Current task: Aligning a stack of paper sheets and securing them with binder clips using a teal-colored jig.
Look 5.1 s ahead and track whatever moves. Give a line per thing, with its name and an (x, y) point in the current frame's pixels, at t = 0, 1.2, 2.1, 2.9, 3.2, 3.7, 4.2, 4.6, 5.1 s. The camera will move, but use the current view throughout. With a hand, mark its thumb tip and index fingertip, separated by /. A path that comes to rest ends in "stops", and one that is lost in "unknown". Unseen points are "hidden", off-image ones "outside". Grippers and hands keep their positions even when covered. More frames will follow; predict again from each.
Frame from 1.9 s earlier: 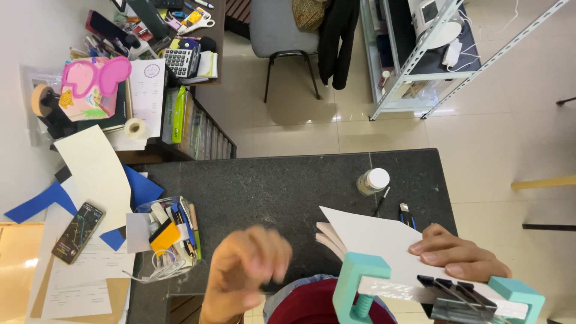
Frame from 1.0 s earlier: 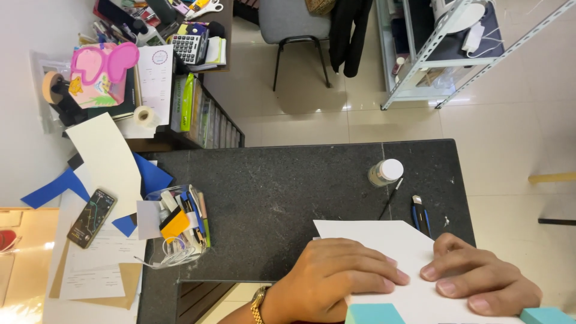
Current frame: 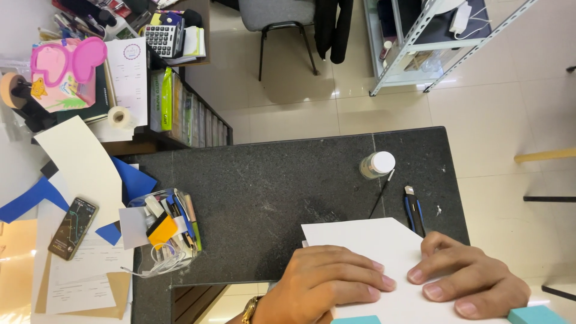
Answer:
white paper stack with teal clamps and black binder clip: (401, 283) (370, 277) (340, 233) (313, 198) (344, 204) (305, 220) (256, 234) (253, 227) (272, 229)
left hand: (339, 312)/(375, 292) (312, 284)/(335, 278) (312, 229)/(296, 207) (279, 199)/(268, 186) (313, 214)/(298, 231) (271, 202)/(274, 186) (265, 184)/(290, 192) (252, 173)/(282, 181) (265, 182)/(284, 182)
right hand: (484, 315)/(461, 310) outside/(396, 314) (361, 229)/(370, 217) (371, 234)/(369, 217) (358, 249)/(340, 229) (366, 212)/(360, 193) (291, 320)/(270, 267) (298, 321)/(284, 297) (309, 309)/(322, 283)

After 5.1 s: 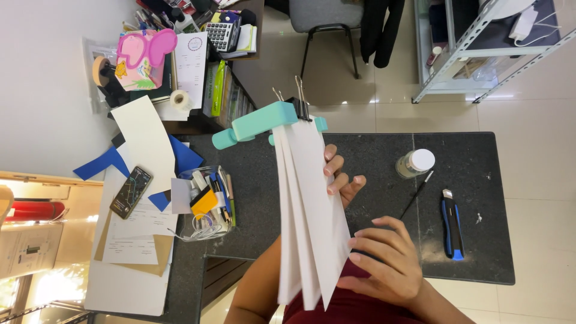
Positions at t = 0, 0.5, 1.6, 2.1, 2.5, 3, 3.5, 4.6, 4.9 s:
white paper stack with teal clamps and black binder clip: (308, 202) (319, 200) (349, 172) (368, 193) (413, 219) (435, 203) (449, 208) (443, 225) (435, 222)
left hand: (305, 161)/(324, 162) (314, 163)/(319, 161) (304, 152)/(315, 132) (328, 176)/(332, 156) (367, 210)/(363, 192) (365, 213)/(364, 206) (321, 208)/(334, 194) (371, 233)/(382, 233) (364, 228)/(377, 231)
right hand: (336, 281)/(352, 256) (388, 252)/(395, 243) (417, 244)/(419, 234) (415, 233)/(422, 230) (429, 226)/(439, 199) (477, 215)/(493, 184) (490, 222)/(516, 187) (489, 204)/(486, 193) (484, 201)/(473, 191)

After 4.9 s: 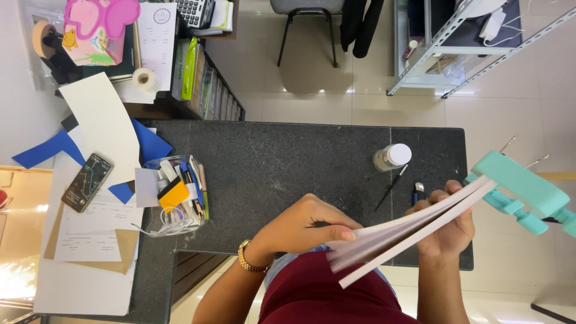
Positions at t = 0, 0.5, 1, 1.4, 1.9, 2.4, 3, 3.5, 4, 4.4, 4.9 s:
white paper stack with teal clamps and black binder clip: (421, 225) (408, 209) (380, 205) (376, 231) (388, 262) (392, 277) (391, 264) (388, 248) (387, 249) (385, 249) (369, 252)
left hand: (353, 234)/(365, 235) (347, 225)/(360, 225) (348, 208)/(348, 190) (357, 243)/(335, 201) (354, 265)/(369, 252) (363, 296)/(386, 279) (361, 275)/(388, 267) (369, 258)/(388, 249) (366, 258)/(387, 249) (359, 255)/(381, 252) (342, 245)/(359, 252)
right hand: (465, 203)/(456, 193) (460, 190)/(439, 175) (414, 201)/(413, 182) (403, 242)/(411, 237) (458, 301)/(403, 250) (439, 305)/(408, 276) (432, 281)/(411, 269) (429, 266)/(409, 255) (424, 264)/(407, 255) (422, 265)/(402, 257) (405, 261)/(378, 255)

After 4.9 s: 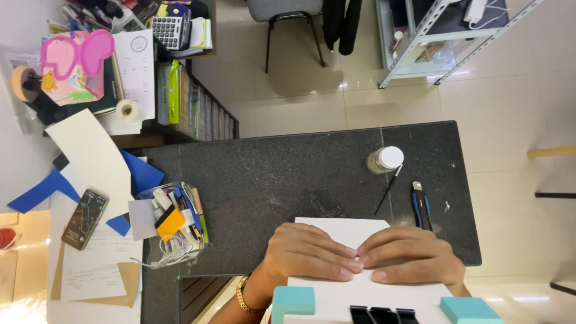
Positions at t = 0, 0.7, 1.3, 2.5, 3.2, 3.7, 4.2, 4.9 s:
white paper stack with teal clamps and black binder clip: (360, 277) (370, 277) (370, 280) (362, 233) (317, 195) (351, 231) (368, 259) (389, 287)
left hand: (330, 275)/(351, 277) (326, 283)/(347, 282) (349, 283)/(356, 284) (340, 229)/(311, 212) (287, 194)/(279, 169) (332, 235)/(331, 220) (311, 275)/(345, 250) (354, 289)/(370, 289)
right hand: (398, 285)/(371, 278) (396, 286)/(374, 283) (400, 291)/(381, 286) (374, 235)/(392, 207) (383, 229)/(372, 222) (411, 233)/(423, 192) (413, 276)/(369, 242) (419, 295)/(385, 270)

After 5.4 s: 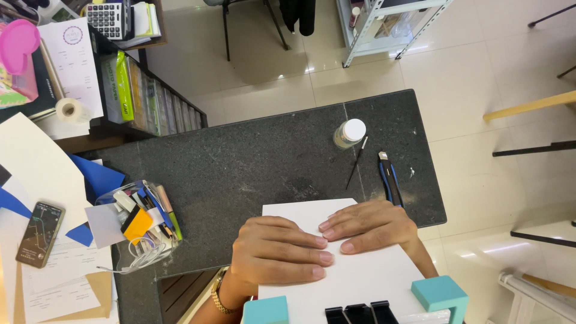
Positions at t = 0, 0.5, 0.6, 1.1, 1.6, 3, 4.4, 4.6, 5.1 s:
white paper stack with teal clamps and black binder clip: (337, 265) (338, 265) (338, 263) (337, 256) (341, 255) (306, 244) (363, 234) (364, 226) (357, 236)
left hand: (317, 270)/(322, 272) (320, 269)/(323, 270) (318, 267)/(323, 268) (310, 260)/(322, 259) (303, 263)/(322, 261) (278, 244)/(286, 230) (315, 224)/(323, 209) (293, 207)/(295, 206) (284, 258)/(299, 208)
right hand: (363, 263)/(342, 252) (363, 261)/(342, 252) (363, 260)/(342, 251) (359, 253)/(341, 244) (365, 252)/(340, 241) (354, 270)/(326, 239) (418, 250)/(389, 224) (416, 251)/(397, 221) (396, 234)/(376, 222)

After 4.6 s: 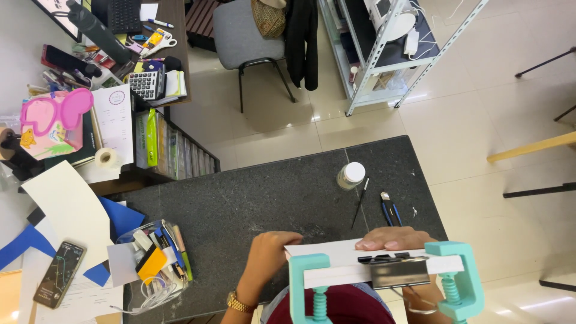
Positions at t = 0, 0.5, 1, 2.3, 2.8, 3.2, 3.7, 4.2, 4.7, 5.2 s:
white paper stack with teal clamps and black binder clip: (364, 259) (354, 264) (343, 272) (346, 268) (348, 265) (347, 266) (347, 264) (335, 239) (321, 226) (317, 223)
left hand: (299, 243)/(301, 243) (288, 282)/(301, 237) (303, 278)/(315, 269) (275, 278)/(274, 237) (255, 253)/(257, 262) (311, 305)/(308, 242) (323, 269)/(324, 249) (318, 247)/(299, 250) (301, 224)/(294, 202) (297, 227)/(276, 199)
right hand: (406, 275)/(388, 248) (389, 262)/(371, 250) (387, 289)/(365, 254) (381, 276)/(364, 254) (383, 268)/(366, 250) (380, 263)/(360, 251) (375, 255)/(355, 248) (353, 235)/(365, 215) (341, 251)/(337, 236) (340, 261)/(335, 247)

